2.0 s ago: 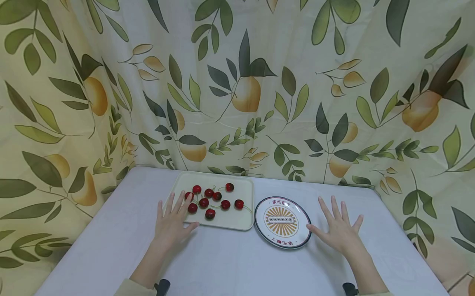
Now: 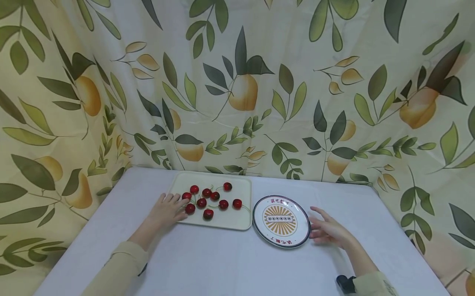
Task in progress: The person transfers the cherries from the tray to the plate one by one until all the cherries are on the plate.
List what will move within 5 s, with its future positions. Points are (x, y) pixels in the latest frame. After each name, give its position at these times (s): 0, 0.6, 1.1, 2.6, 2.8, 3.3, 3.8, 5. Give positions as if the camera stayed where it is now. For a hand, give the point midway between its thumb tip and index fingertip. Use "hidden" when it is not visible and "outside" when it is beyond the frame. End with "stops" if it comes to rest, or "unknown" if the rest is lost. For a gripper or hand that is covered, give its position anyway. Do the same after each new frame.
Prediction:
red cherry: (190, 209) (190, 209) (190, 209) (244, 194) (257, 195) (281, 203) (289, 211) (291, 210)
left hand: (196, 206) (192, 207) (190, 207) (243, 192) (256, 194) (281, 200) (290, 207) (268, 197)

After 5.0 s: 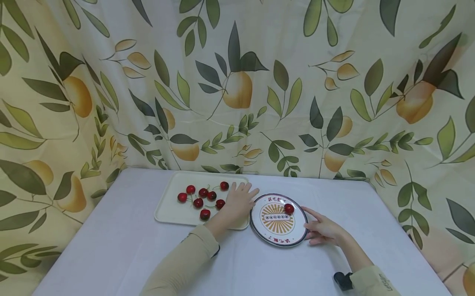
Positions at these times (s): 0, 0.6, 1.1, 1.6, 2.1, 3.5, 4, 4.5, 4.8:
red cherry: (182, 197) (182, 197) (182, 197) (178, 196) (177, 197) (176, 197) (178, 196) (211, 186) (239, 189)
left hand: (265, 196) (220, 196) (198, 198) (193, 200) (193, 200) (181, 202) (181, 202) (212, 193) (238, 195)

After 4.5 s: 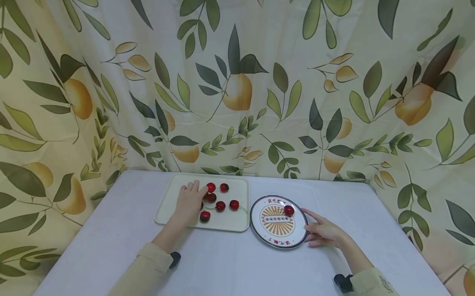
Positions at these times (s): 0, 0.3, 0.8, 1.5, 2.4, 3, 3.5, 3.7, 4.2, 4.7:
red cherry: (211, 187) (239, 191) (271, 202) (271, 207) stops
left hand: (212, 194) (238, 197) (271, 205) (273, 207) (222, 190) (198, 196) (197, 195) (197, 195) (194, 198) (193, 198)

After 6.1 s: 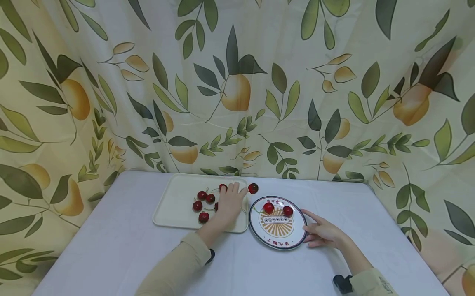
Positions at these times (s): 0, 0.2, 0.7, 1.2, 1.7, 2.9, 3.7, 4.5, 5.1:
red cherry: (253, 188) (267, 197) (279, 212) (279, 217) stops
red cherry: (197, 206) (197, 206) (197, 206) (197, 206) (197, 206) (197, 206) (198, 204) (215, 194) (255, 204)
left hand: (251, 194) (264, 201) (277, 216) (277, 217) (261, 207) (200, 201) (202, 201) (217, 193) (255, 202)

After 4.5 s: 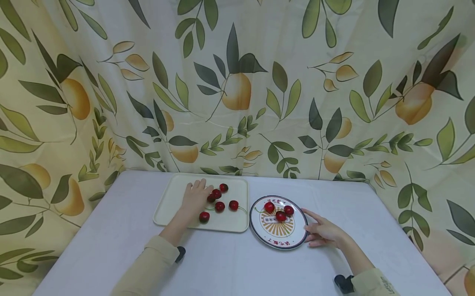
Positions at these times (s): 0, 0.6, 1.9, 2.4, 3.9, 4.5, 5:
red cherry: (216, 194) (255, 204) (270, 219) stops
left hand: (217, 193) (255, 201) (271, 212) (242, 191) (206, 192) (205, 195) (207, 191)

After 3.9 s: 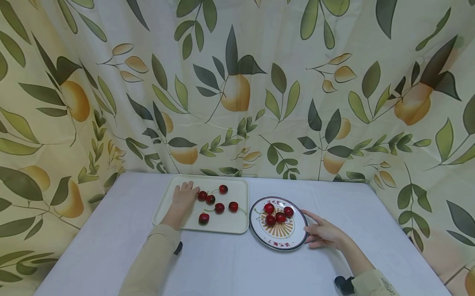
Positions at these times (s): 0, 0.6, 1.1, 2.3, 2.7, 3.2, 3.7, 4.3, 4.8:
red cherry: (202, 196) (202, 196) (203, 194) (266, 197) (277, 202) stops
left hand: (206, 193) (205, 196) (207, 193) (267, 196) (276, 200) (279, 200) (279, 201) (278, 199) (263, 193)

